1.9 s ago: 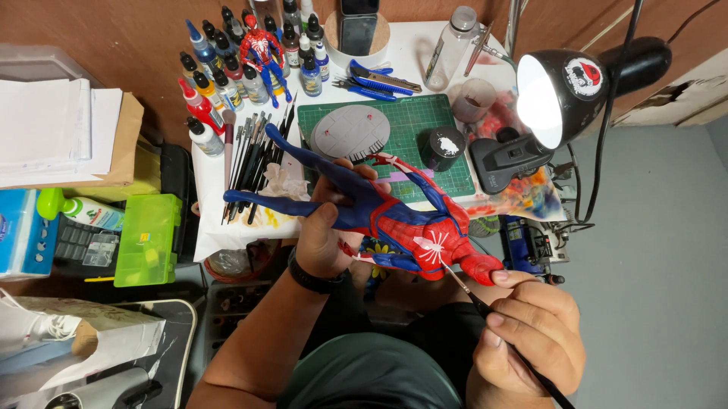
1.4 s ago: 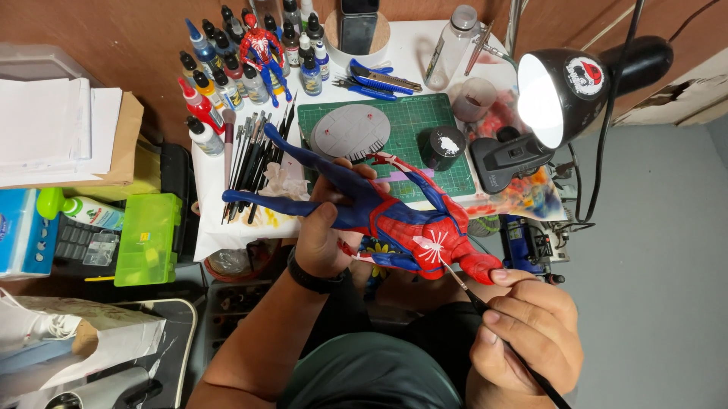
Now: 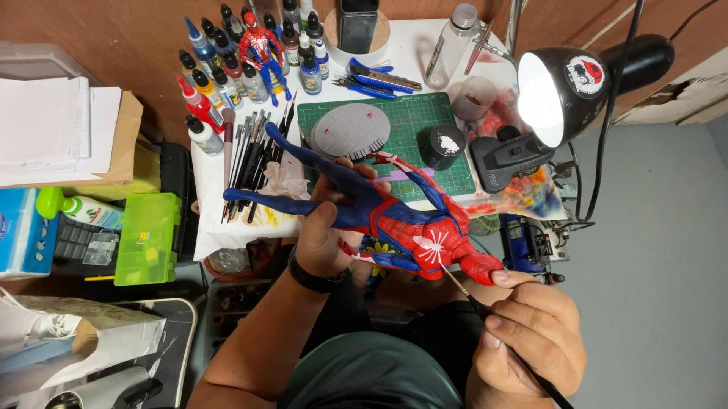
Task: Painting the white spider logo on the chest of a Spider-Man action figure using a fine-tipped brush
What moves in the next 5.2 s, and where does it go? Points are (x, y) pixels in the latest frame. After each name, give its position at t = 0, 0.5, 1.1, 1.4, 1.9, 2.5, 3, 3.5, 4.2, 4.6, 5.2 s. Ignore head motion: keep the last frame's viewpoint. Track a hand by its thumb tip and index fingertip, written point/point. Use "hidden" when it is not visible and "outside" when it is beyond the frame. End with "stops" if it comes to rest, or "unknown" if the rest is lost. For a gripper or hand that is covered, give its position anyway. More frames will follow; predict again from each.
large Spider-Man figure: (377, 220) (379, 209) (380, 211) (381, 213) (381, 214) (379, 216) (379, 217) (378, 217) (377, 216) (346, 215) (337, 216)
long black fine-tipped paintbrush: (508, 343) (530, 349) (534, 350) (535, 349) (527, 347) (520, 345) (520, 345) (519, 344) (527, 345) (572, 265) (513, 176)
left hand: (333, 206)/(348, 166) (336, 191)/(360, 167) (333, 198)/(352, 164) (337, 200)/(352, 165) (336, 203)/(351, 164) (334, 203)/(349, 166) (334, 204)/(349, 166) (333, 205)/(348, 166) (333, 205)/(348, 166) (301, 215)/(306, 168) (295, 220)/(303, 171)
right hand: (488, 328)/(493, 323) (511, 345)/(512, 333) (512, 338)/(517, 329) (509, 332)/(517, 325) (502, 329)/(507, 321) (495, 325)/(499, 320) (494, 327)/(500, 320) (493, 327)/(499, 320) (503, 330)/(510, 323) (541, 244)/(543, 236) (490, 161)/(489, 156)

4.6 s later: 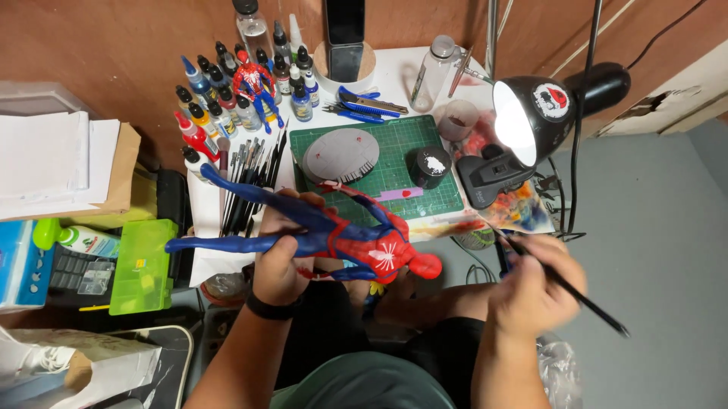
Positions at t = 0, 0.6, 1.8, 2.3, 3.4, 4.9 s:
large Spider-Man figure: (336, 237) (327, 239) (348, 244) (358, 252) (362, 252) (361, 260)
long black fine-tipped paintbrush: (555, 277) (496, 192) (529, 310) (556, 298) (548, 297) (504, 337)
left hand: (292, 240)/(296, 194) (286, 244)/(294, 197) (304, 245)/(317, 202) (314, 255)/(323, 209) (320, 255)/(327, 212) (313, 279)/(312, 222)
right hand: (525, 258)/(525, 250) (473, 179)/(473, 174) (497, 302)/(494, 287) (518, 293)/(512, 282) (504, 285)/(498, 279) (486, 324)/(490, 315)

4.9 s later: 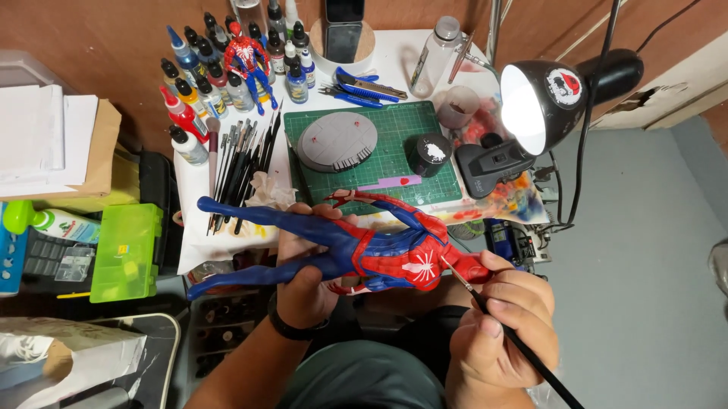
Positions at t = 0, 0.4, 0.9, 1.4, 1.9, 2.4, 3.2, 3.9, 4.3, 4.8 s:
right hand: (492, 320)/(494, 311) (491, 315)/(490, 306) (485, 311)/(485, 302) (482, 311)/(484, 302) (483, 313)/(483, 301) (483, 311)/(485, 300) (484, 315)/(483, 306) stops

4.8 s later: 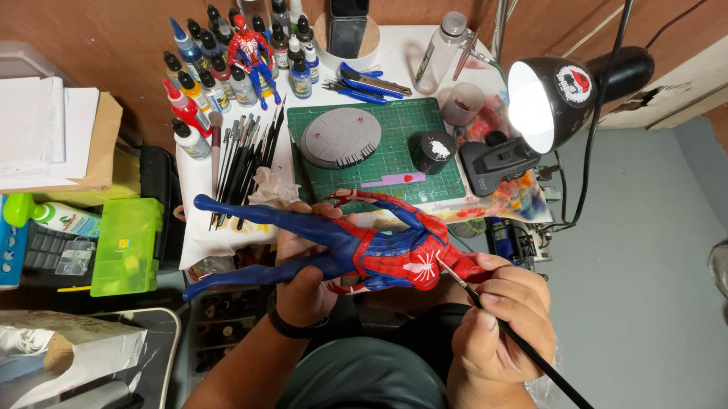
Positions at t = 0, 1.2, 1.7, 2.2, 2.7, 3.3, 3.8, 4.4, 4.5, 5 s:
large Spider-Man figure: (361, 252) (360, 251) (360, 251) (360, 251) (359, 249) (360, 246) (363, 246) (365, 241) (365, 238) (371, 239)
long black fine-tipped paintbrush: (511, 333) (511, 336) (511, 336) (512, 337) (517, 340) (530, 336) (531, 332) (559, 325) (562, 320) (510, 319)
left hand: (313, 272)/(309, 209) (314, 271)/(309, 209) (312, 271)/(308, 210) (312, 272)/(307, 209) (311, 268)/(311, 208) (315, 262)/(312, 206) (317, 266)/(313, 208) (320, 249)/(323, 200) (320, 238)/(328, 194) (331, 230)/(336, 187)
right hand: (488, 313)/(486, 304) (487, 319)/(484, 309) (486, 319)/(484, 309) (484, 320)/(484, 308) (489, 321)/(488, 309) (493, 302)/(494, 295) (492, 299)/(491, 294) (519, 304)/(516, 296) (525, 306)/(524, 297) (464, 317)/(490, 298)

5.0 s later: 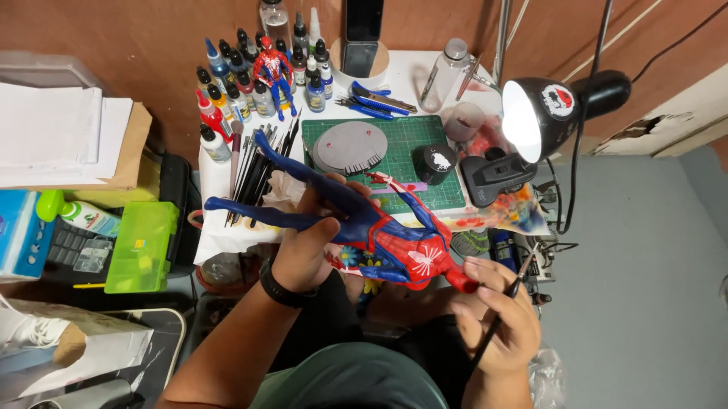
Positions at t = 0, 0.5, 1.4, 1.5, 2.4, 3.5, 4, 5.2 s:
large Spider-Man figure: (373, 232) (409, 223) (441, 193) (436, 195) (442, 154) (405, 162) (367, 178) (363, 177)
long black fine-tipped paintbrush: (500, 310) (497, 303) (488, 277) (484, 275) (455, 274) (466, 307) (485, 229) (507, 192)
left hand: (338, 221)/(344, 185) (389, 208)/(394, 172) (369, 235)/(381, 126) (364, 247)/(376, 134) (446, 279)/(356, 128) (431, 251)/(427, 172) (324, 245)/(398, 187) (341, 202)/(407, 178)
right hand: (458, 309)/(481, 290) (461, 282)/(481, 277) (442, 245)/(449, 225) (438, 243)/(435, 228) (431, 226)/(450, 219) (440, 277)/(466, 264) (466, 198)/(475, 191) (484, 169)/(477, 173)

